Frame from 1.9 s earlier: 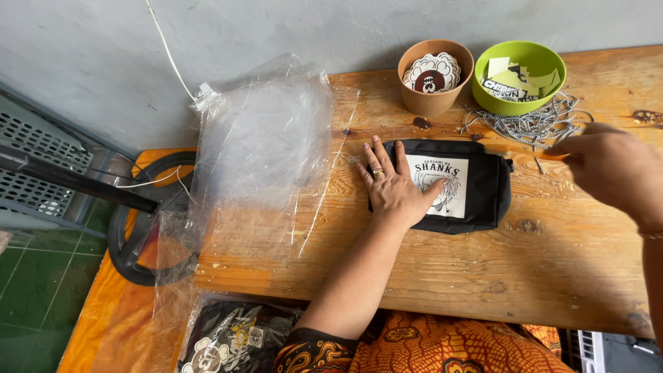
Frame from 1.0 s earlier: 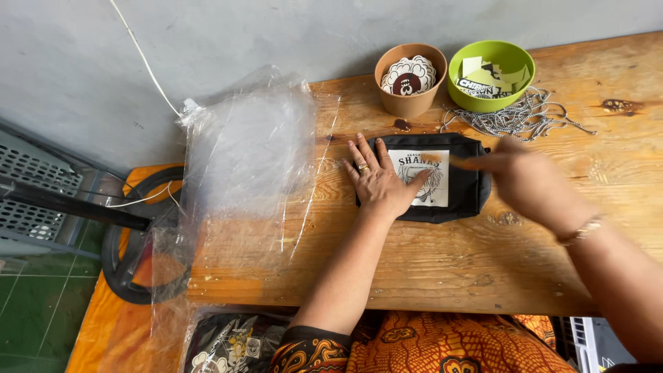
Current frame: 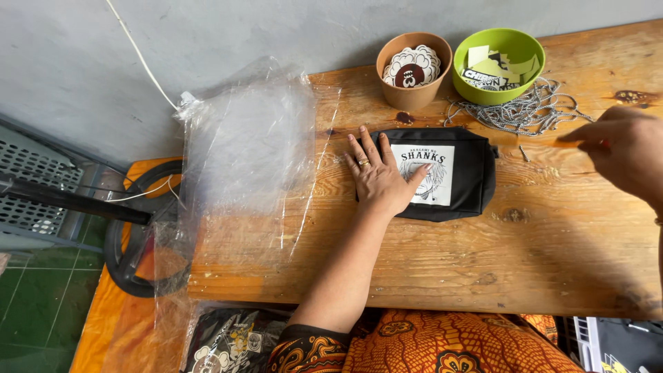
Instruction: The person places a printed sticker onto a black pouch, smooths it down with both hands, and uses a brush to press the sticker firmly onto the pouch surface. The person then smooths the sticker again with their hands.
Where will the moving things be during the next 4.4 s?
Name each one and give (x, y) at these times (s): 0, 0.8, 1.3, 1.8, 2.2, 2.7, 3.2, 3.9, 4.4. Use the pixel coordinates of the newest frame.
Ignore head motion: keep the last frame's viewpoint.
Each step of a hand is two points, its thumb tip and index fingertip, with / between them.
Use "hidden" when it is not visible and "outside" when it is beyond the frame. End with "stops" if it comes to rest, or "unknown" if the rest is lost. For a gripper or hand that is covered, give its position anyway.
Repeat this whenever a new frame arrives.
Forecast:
orange-handled brush: (575, 145) (527, 158) (453, 155) (536, 153) (449, 156) (564, 146) (502, 173) (507, 182) (510, 147)
left hand: (428, 166)/(379, 133) (426, 165)/(380, 133) (407, 151)/(379, 127) (408, 148)/(380, 133) (380, 141)/(381, 132) (396, 146)/(382, 135) (404, 147)/(383, 135) (411, 153)/(382, 135) (393, 145)/(381, 129)
right hand: (582, 141)/(563, 131) (548, 157)/(530, 153) (456, 159)/(442, 153) (562, 153)/(543, 148) (453, 164)/(431, 155) (574, 141)/(551, 133) (517, 172)/(503, 169) (519, 179)/(503, 180) (538, 143)/(512, 143)

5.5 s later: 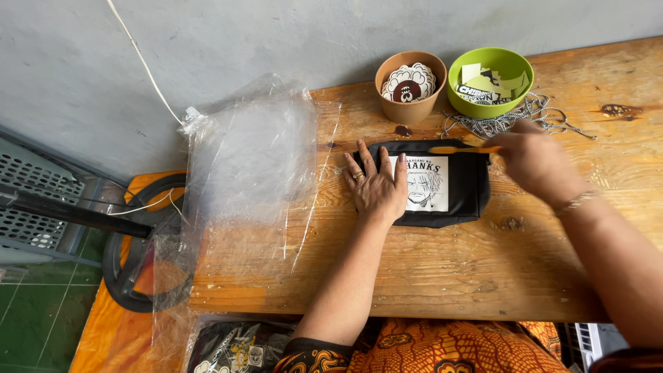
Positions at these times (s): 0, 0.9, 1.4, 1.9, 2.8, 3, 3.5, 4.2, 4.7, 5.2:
black pouch with white Shanks print: (422, 182) (421, 183) (422, 183) (421, 183) (421, 183) (420, 183) (419, 184) (419, 182) (421, 189) (423, 197)
orange-handled brush: (485, 150) (547, 153) (442, 192) (495, 196) (525, 171) stops
left hand: (402, 158)/(382, 146) (404, 159)/(381, 147) (399, 156)/(388, 150) (409, 172)/(389, 147) (424, 161)/(407, 146) (417, 165)/(401, 147) (404, 164)/(385, 144) (384, 152)/(366, 156) (391, 166)/(380, 157) (390, 169)/(381, 156)
right hand: (501, 150)/(484, 147) (555, 160)/(536, 147) (443, 189)/(431, 190) (512, 193)/(494, 191) (431, 192)/(441, 155) (423, 186)/(428, 150) (422, 192)/(429, 153) (413, 194)/(430, 155) (426, 185)/(429, 147) (400, 167)/(397, 158)

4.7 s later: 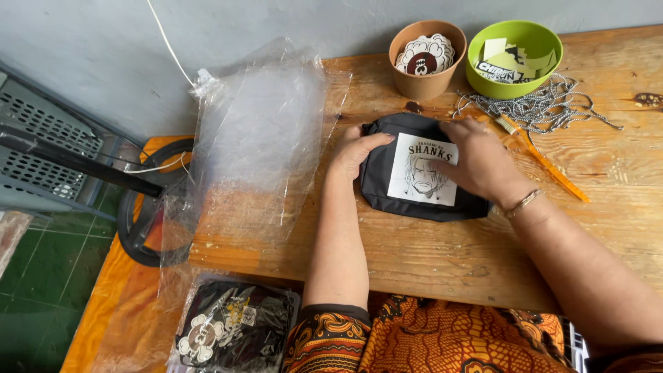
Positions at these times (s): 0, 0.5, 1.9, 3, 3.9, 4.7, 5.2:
left hand: (396, 141)/(387, 132) (395, 144)/(387, 129) (415, 142)/(413, 118) (411, 143)/(406, 117) (406, 133)/(381, 110) (418, 140)/(401, 116) (418, 142)/(405, 117)
right hand: (431, 164)/(440, 124) (406, 144)/(405, 134) (425, 170)/(447, 131) (421, 160)/(432, 129) (418, 170)/(440, 128) (418, 170)/(428, 136) (413, 169)/(429, 138)

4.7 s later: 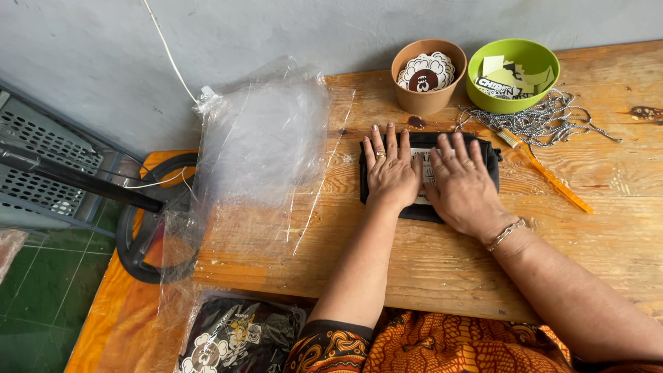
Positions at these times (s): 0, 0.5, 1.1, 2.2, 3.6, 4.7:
black pouch with white Shanks print: (429, 176) (428, 177) (428, 178) (429, 179) (432, 196) (430, 190)
left hand: (422, 155)/(404, 131) (422, 157)/(408, 132) (419, 156)/(410, 131) (435, 156)/(419, 132) (433, 153)/(419, 148) (426, 144)/(408, 150)
right hand: (424, 184)/(432, 151) (419, 184)/(432, 153) (457, 173)/(471, 136) (458, 151)/(462, 133) (449, 144)/(468, 160) (486, 110)/(480, 124)

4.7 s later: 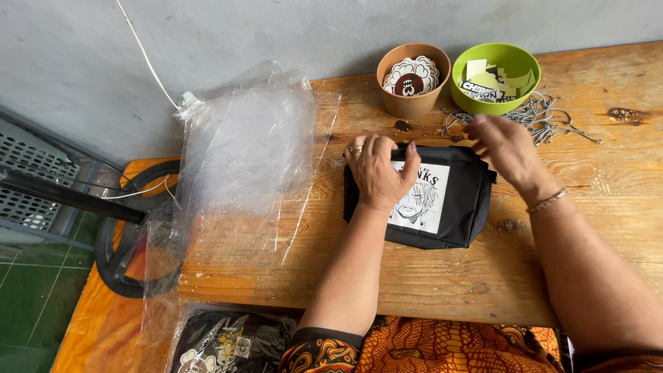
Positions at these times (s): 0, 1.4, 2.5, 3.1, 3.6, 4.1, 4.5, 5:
left hand: (413, 149)/(395, 156) (408, 157)/(403, 130) (406, 170)/(388, 146) (410, 161)/(400, 140) (407, 167)/(399, 140) (409, 168)/(400, 140) (409, 168)/(398, 139) (409, 180)/(394, 153)
right hand: (472, 114)/(466, 128) (432, 161)/(437, 131) (412, 183)/(424, 148) (415, 185)/(430, 148) (437, 200)/(470, 158) (448, 200)/(485, 156) (410, 209)/(434, 160) (414, 210)/(435, 160)

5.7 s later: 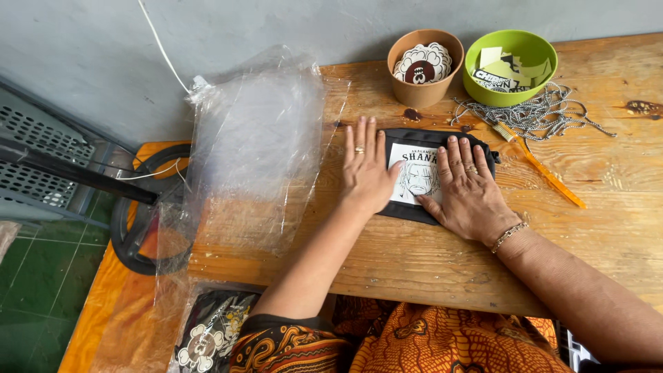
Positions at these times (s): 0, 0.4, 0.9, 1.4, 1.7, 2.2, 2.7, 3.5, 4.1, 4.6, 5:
left hand: (406, 159)/(381, 131) (407, 156)/(394, 129) (405, 162)/(402, 136) (406, 166)/(403, 135) (406, 166)/(402, 135) (454, 177)/(438, 150) (459, 173)/(437, 142) (387, 141)/(378, 129) (382, 138)/(381, 130) (382, 139)/(381, 129) (386, 147)/(383, 132)
right hand: (417, 198)/(441, 150) (419, 202)/(444, 150) (403, 201)/(410, 162) (416, 197)/(434, 154) (421, 196)/(444, 150) (432, 201)/(448, 150) (432, 202)/(449, 151) (425, 199)/(449, 151) (397, 137)/(398, 126) (388, 147)/(395, 140) (389, 152)/(388, 140)

